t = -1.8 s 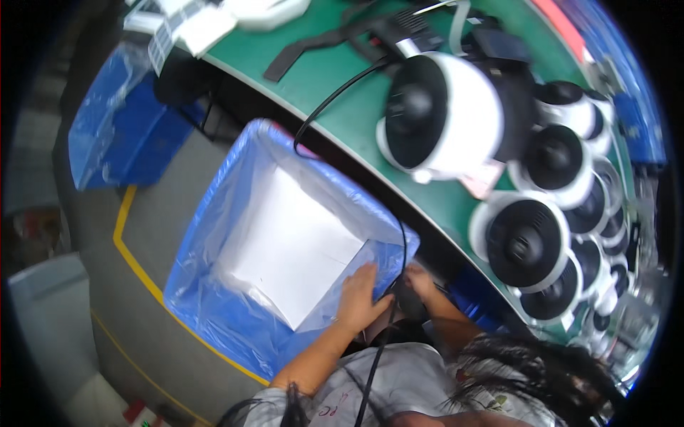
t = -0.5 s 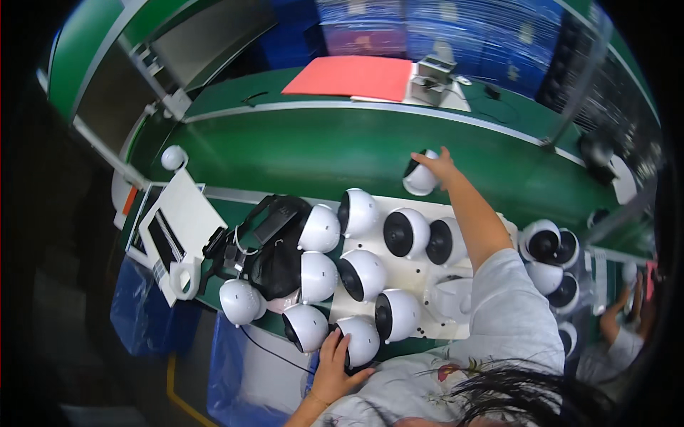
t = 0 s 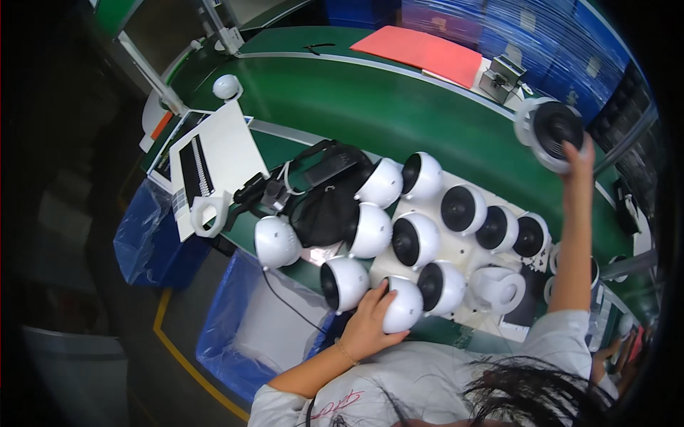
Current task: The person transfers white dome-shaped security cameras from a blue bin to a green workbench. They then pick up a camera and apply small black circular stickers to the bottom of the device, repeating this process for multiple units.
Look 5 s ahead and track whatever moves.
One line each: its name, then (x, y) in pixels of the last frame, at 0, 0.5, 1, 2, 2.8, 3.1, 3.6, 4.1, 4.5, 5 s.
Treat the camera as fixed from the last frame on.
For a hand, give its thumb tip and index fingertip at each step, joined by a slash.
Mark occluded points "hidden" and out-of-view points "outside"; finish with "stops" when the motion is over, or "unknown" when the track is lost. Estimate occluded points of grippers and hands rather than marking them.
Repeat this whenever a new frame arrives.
white dome camera: (552, 133) (300, 361) (302, 306) (318, 304) stops
white dome camera: (399, 304) (230, 336) (280, 322) (296, 292) stops
white dome camera: (277, 241) (277, 241) (277, 241) (277, 241) (277, 241) (277, 241) (277, 241) (256, 249) (223, 306) (274, 275)
white dome camera: (344, 283) (344, 283) (344, 283) (344, 283) (344, 283) (344, 283) (344, 283) (348, 286) (297, 322) (308, 319)
white backing sheets with black strip: (214, 171) (214, 171) (214, 171) (214, 171) (221, 154) (213, 156) (208, 158) stops
left hand: (405, 333)/(395, 291) (239, 354)/(205, 331) (291, 325)/(269, 318) (224, 283)/(218, 279) (199, 212)/(202, 212) (205, 210)/(206, 211) (280, 258)/(257, 223) (260, 261)/(234, 233) (228, 308)/(207, 302) (286, 280)/(268, 274)
right hand: (568, 141)/(578, 129) (325, 386)/(322, 322) (308, 317)/(305, 294) (324, 350)/(324, 342) (336, 334)/(336, 328) (337, 335)/(337, 330) (377, 344)/(375, 333) (351, 296)/(372, 263) (298, 331)/(300, 308) (311, 326)/(305, 312)

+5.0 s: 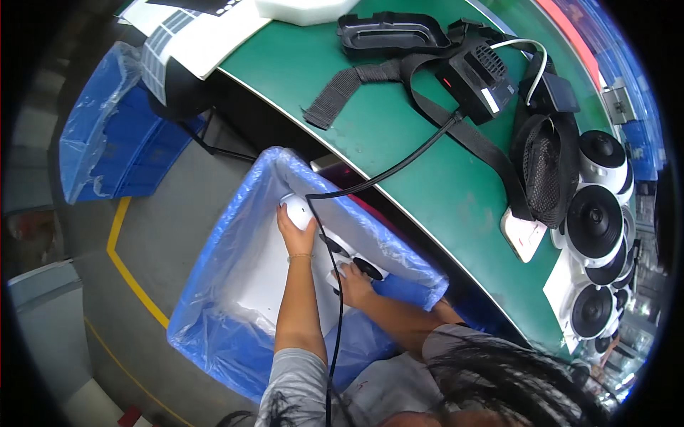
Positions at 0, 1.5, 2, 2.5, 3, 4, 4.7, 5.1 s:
white dome camera: (338, 281) hidden (356, 289) (356, 289) (352, 286) hidden (355, 288) (355, 288)
white dome camera: (594, 222) (616, 246) (226, 379) (267, 272) (278, 234) hidden (282, 233) (282, 233)
white dome camera: hidden (629, 272) (484, 358) (311, 267) (322, 265) stops
white dome camera: outside outside outside outside outside (604, 86) (399, 347) (324, 319)
white dome camera: (602, 158) (602, 158) (602, 158) (602, 158) (602, 158) (602, 165) (219, 357) (258, 288)
left hand: (315, 220)/(285, 207) (600, 273)/(605, 193) (238, 385)/(169, 359) (284, 277)/(249, 266) (295, 241)/(257, 238) (592, 198)/(611, 154) (246, 371)/(182, 352) (278, 296)/(240, 290)
right hand: (343, 292)/(334, 270) (627, 272)/(631, 272) (486, 371)/(506, 312) (311, 274)/(329, 248) (341, 316)/(342, 291) (631, 88)/(632, 91) (416, 372)/(414, 313) (334, 336)/(317, 307)

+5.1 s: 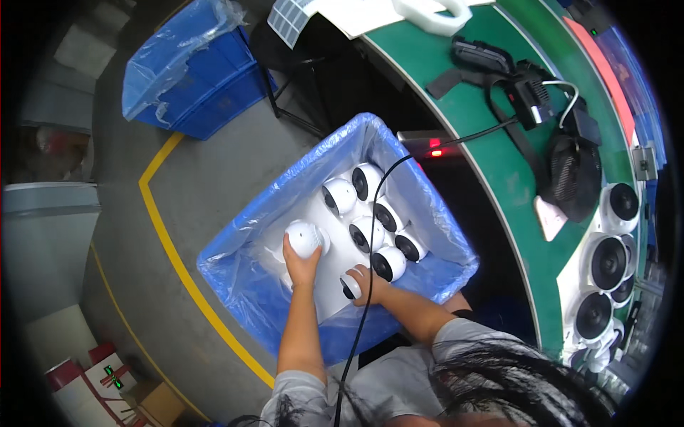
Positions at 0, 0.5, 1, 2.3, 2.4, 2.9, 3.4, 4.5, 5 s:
white dome camera: (303, 238) (311, 217) stops
white dome camera: (605, 263) (605, 263) (605, 263) (318, 267) (286, 287) (280, 306) (287, 247) hidden hidden
white dome camera: (620, 288) (620, 288) (620, 288) (523, 341) (486, 321) (372, 278) (336, 248) hidden hidden
left hand: (320, 249)/(286, 235) (330, 223)/(299, 217) (313, 206)/(284, 194) (349, 298)/(254, 238) (302, 299)/(242, 266) (292, 306)/(255, 298) (301, 250)/(267, 244) (574, 232)/(587, 193) (615, 273)/(630, 245)
right hand: (358, 303)/(349, 272) (371, 305)/(363, 286) (533, 371)/(528, 356) (523, 358)/(538, 313) (487, 340)/(503, 295) (378, 276)/(385, 256) (334, 263)/(343, 237) (583, 391)/(585, 382) (604, 345)/(588, 370)

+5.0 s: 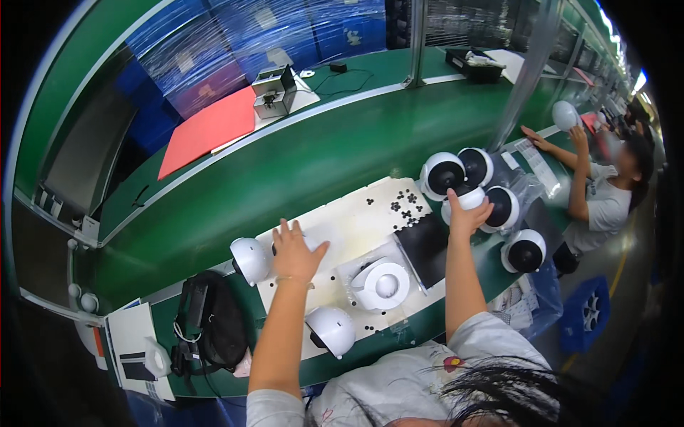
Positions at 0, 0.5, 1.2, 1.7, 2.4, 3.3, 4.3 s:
white dome camera: (302, 246) (289, 240) outside outside outside outside hidden
white dome camera: (466, 205) (477, 192) (296, 426) outside outside outside hidden
left hand: (321, 247)/(292, 223) (302, 257)/(271, 231) outside outside outside outside outside
right hand: (449, 192)/(488, 199) (468, 203)/(508, 191) (317, 424)/(295, 395) outside outside (413, 356)/(411, 350) (393, 350)/(392, 343)

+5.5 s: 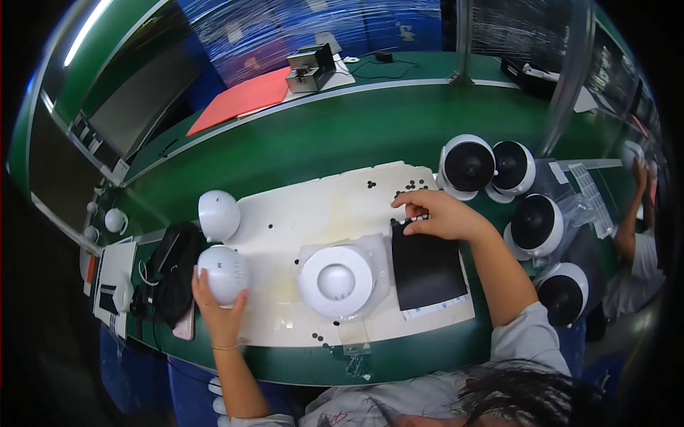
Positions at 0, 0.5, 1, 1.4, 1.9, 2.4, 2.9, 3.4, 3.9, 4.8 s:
white dome camera: (222, 274) (214, 263) stops
white dome camera: (336, 281) (336, 281) (336, 281) (336, 281) (336, 281) (336, 281) (336, 281) (344, 277) (351, 280) (333, 280)
black sticker sheet: (427, 265) (425, 378) (363, 388) (344, 369) (323, 359) (326, 356) (338, 349) (357, 327) (358, 326) (340, 328)
left hand: (244, 294)/(203, 271) (393, 387)/(374, 310) (342, 355)/(341, 349) (345, 340)/(343, 337) (340, 341)/(332, 346) (338, 342)/(332, 337) (340, 338)/(334, 331) (347, 344)/(347, 333) stops
right hand: (409, 234)/(398, 208) (425, 348)/(409, 307) (361, 347)/(355, 338) (357, 344)/(343, 336) (355, 341)/(340, 325) (361, 355)/(343, 339) (369, 315)/(354, 303) (373, 254)/(363, 207) (373, 263)/(356, 236) (344, 269)/(326, 231)

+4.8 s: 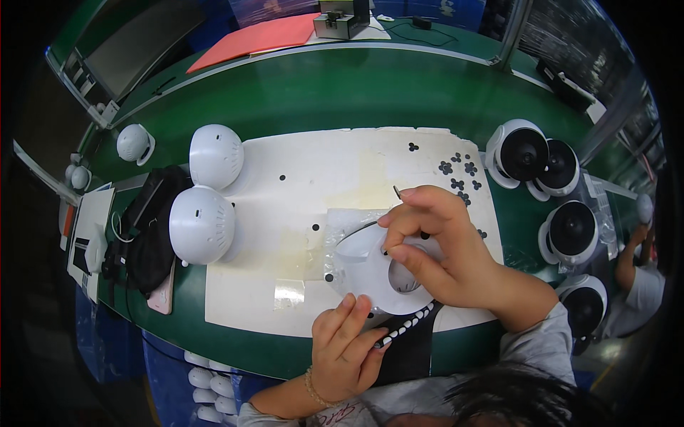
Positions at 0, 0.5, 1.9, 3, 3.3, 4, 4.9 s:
white dome camera: (387, 269) (394, 264) (404, 267) (410, 269) (409, 271) (420, 75) (420, 75)
white dome camera: (135, 143) (135, 143) (135, 143) (135, 143) (135, 143) (135, 143) (215, 162)
black sticker sheet: (406, 344) (409, 345) (413, 350) (413, 340) (411, 346) (342, 352) (323, 353)
left hand: (380, 341)/(379, 328) (380, 335)/(378, 326) (392, 339)/(374, 331) (385, 331)/(368, 327) (379, 341)/(361, 329) (327, 346)/(324, 316) (301, 357)/(299, 336)
right hand: (399, 254)/(397, 200) (426, 283)/(419, 267) (423, 328)/(428, 319) (453, 282)/(452, 253) (437, 267)/(421, 243) (349, 117)/(344, 116) (408, 105)/(398, 115)

